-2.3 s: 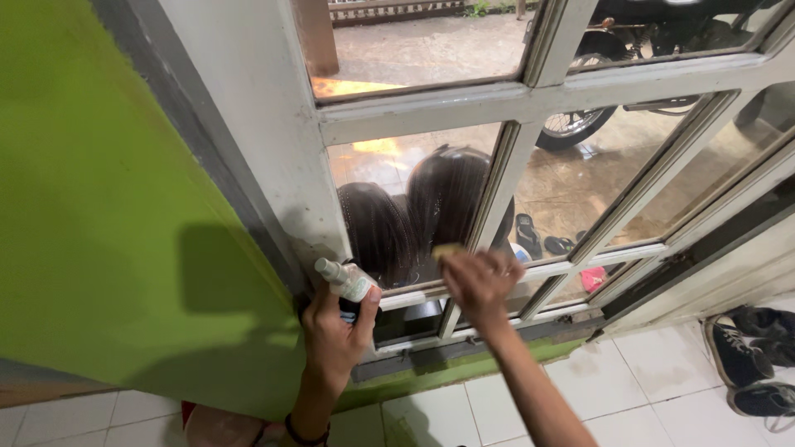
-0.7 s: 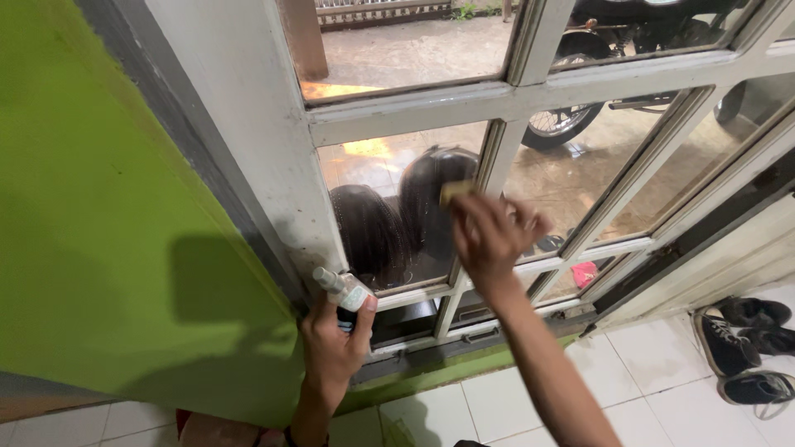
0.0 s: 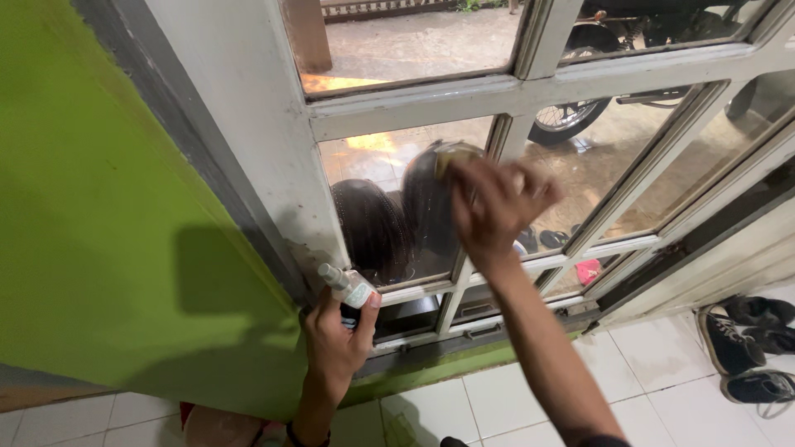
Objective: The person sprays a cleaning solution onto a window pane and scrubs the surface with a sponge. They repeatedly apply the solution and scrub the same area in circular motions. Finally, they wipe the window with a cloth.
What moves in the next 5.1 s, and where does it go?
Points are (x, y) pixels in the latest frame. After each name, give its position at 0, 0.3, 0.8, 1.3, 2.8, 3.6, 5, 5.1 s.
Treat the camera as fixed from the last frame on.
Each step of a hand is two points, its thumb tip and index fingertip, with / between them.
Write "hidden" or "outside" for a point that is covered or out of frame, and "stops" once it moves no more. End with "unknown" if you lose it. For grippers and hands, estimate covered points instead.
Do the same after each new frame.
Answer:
small yellow sponge: (452, 163) (456, 170) (431, 267) (459, 146) (411, 278) (413, 163) (407, 230) (402, 260)
right hand: (447, 169)/(456, 164) (450, 177)/(457, 174) (429, 281)/(434, 271) (455, 151)/(464, 145) (409, 289)/(411, 281) (410, 179)/(416, 173) (406, 244)/(407, 236) (400, 272)/(402, 263)

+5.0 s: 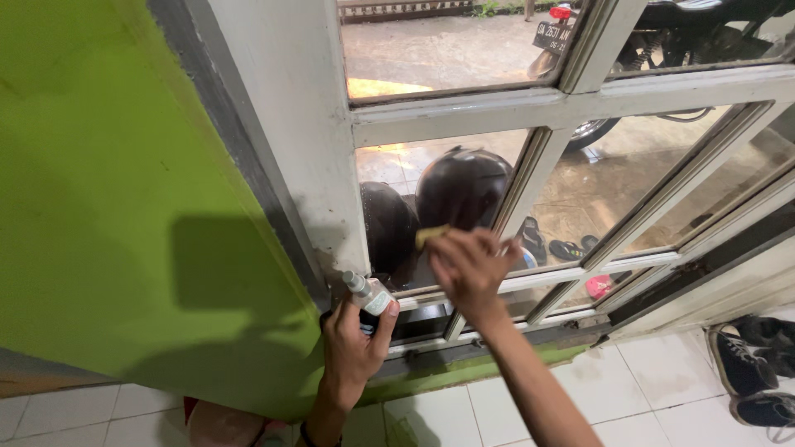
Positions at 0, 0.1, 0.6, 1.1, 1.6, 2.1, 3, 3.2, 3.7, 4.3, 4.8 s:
small clear spray bottle: (370, 294) (370, 296) (371, 296) (370, 296) (371, 296) (368, 296) (361, 301) (349, 299) (350, 303) stops
small yellow sponge: (431, 235) (423, 265) (413, 260) (413, 180) (405, 291) (462, 144) (410, 269) (392, 208) (388, 232) (389, 273) (390, 167)
black cloth: (368, 320) (368, 322) (369, 322) (367, 322) (368, 322) (366, 322) (360, 329) (350, 328) (350, 331) stops
left hand: (392, 303)/(381, 289) (392, 303)/(378, 287) (393, 303)/(382, 290) (390, 302)/(379, 288) (392, 304)/(379, 288) (390, 304)/(380, 291) (384, 309)/(372, 296) (375, 306)/(361, 296) (374, 310)/(361, 297) stops
right hand: (429, 249)/(431, 242) (420, 277)/(423, 268) (411, 275)/(414, 266) (418, 191)/(418, 186) (407, 303)/(408, 292) (459, 153)/(468, 151) (409, 284)/(411, 275) (398, 222)/(397, 215) (388, 247)/(391, 239) (391, 284)/(390, 273) (392, 172)/(389, 170)

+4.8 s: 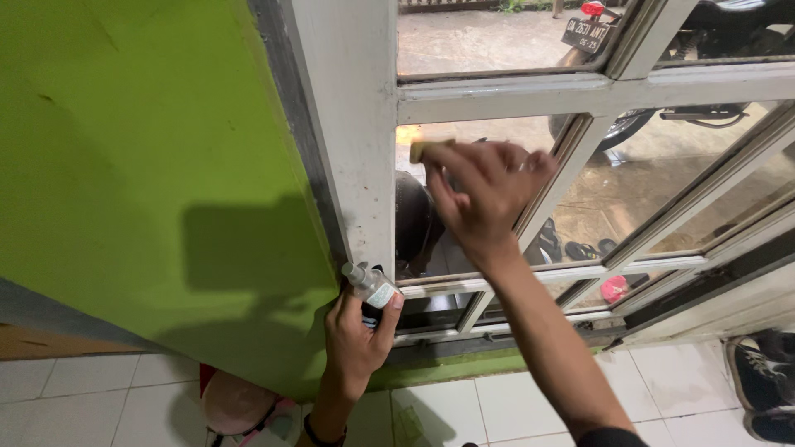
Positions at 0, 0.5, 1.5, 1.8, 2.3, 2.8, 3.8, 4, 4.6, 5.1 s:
small clear spray bottle: (373, 287) (373, 290) (373, 290) (373, 292) (373, 292) (378, 297) (415, 306) (418, 304) (429, 318) (404, 309)
small yellow sponge: (426, 150) (408, 282) (410, 169) (411, 256) (408, 285) (406, 289) (431, 297) (434, 297) (435, 296) (411, 294)
black cloth: (371, 314) (371, 317) (372, 318) (372, 320) (372, 319) (376, 323) (439, 340) (443, 340) (438, 363) (429, 344)
left hand: (395, 294)/(386, 283) (395, 299)/(383, 286) (395, 298)/(386, 288) (396, 301)/(383, 289) (395, 302)/(382, 287) (399, 305)/(387, 293) (430, 317)/(427, 304) (432, 311)/(426, 288) (436, 333)/(436, 305) (417, 321)/(413, 299)
right hand: (427, 155)/(425, 153) (411, 295)/(412, 285) (412, 182)/(415, 175) (409, 266)/(413, 258) (410, 298)/(412, 288) (413, 297)/(417, 291) (442, 309)/(437, 302) (446, 311)/(441, 303) (446, 304)/(444, 299) (438, 335)/(434, 331)

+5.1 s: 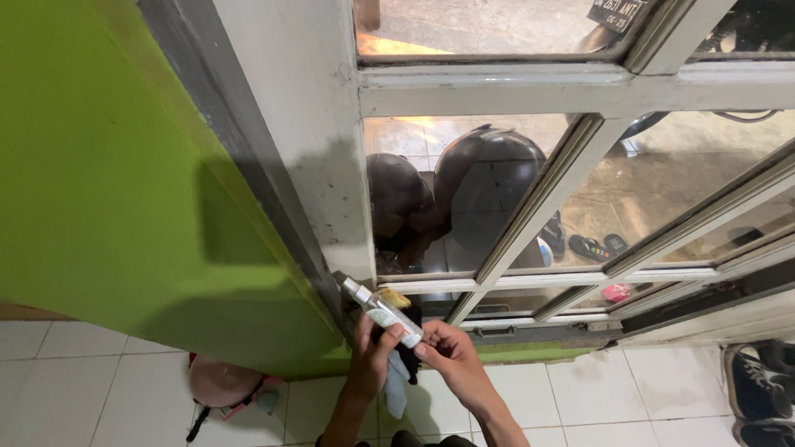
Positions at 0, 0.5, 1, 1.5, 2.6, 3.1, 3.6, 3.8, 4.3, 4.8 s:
small clear spray bottle: (385, 314) (375, 309) (391, 305) (429, 308) (335, 307) (327, 311) (328, 305) (320, 304) (339, 308) (342, 308)
small yellow sponge: (394, 298) (380, 290) (394, 285) (444, 300) (349, 289) (340, 293) (342, 286) (336, 288) (357, 290) (362, 287)
black cloth: (409, 354) (478, 317) (487, 285) (517, 339) (512, 166) (459, 161) (416, 165) (467, 161) (504, 164) (534, 164)
light blue cloth: (395, 386) (384, 373) (385, 381) (421, 396) hidden hidden hidden hidden hidden hidden
left hand: (397, 328)/(396, 303) (392, 322)/(388, 298) (412, 317)/(404, 287) (458, 328)/(441, 306) (379, 316)/(360, 290) (373, 317)/(355, 291) (374, 311)/(358, 284) (369, 311)/(352, 291) (391, 315)/(372, 291) (395, 315)/(374, 290)
right hand: (420, 345)/(416, 339) (513, 297)/(487, 287) (487, 278)/(494, 277) (496, 288)/(501, 289) (457, 195)/(484, 174) (376, 225)/(430, 149) (349, 246)/(387, 160) (398, 215)/(448, 159) (396, 232)/(471, 158) (438, 216)/(502, 151)

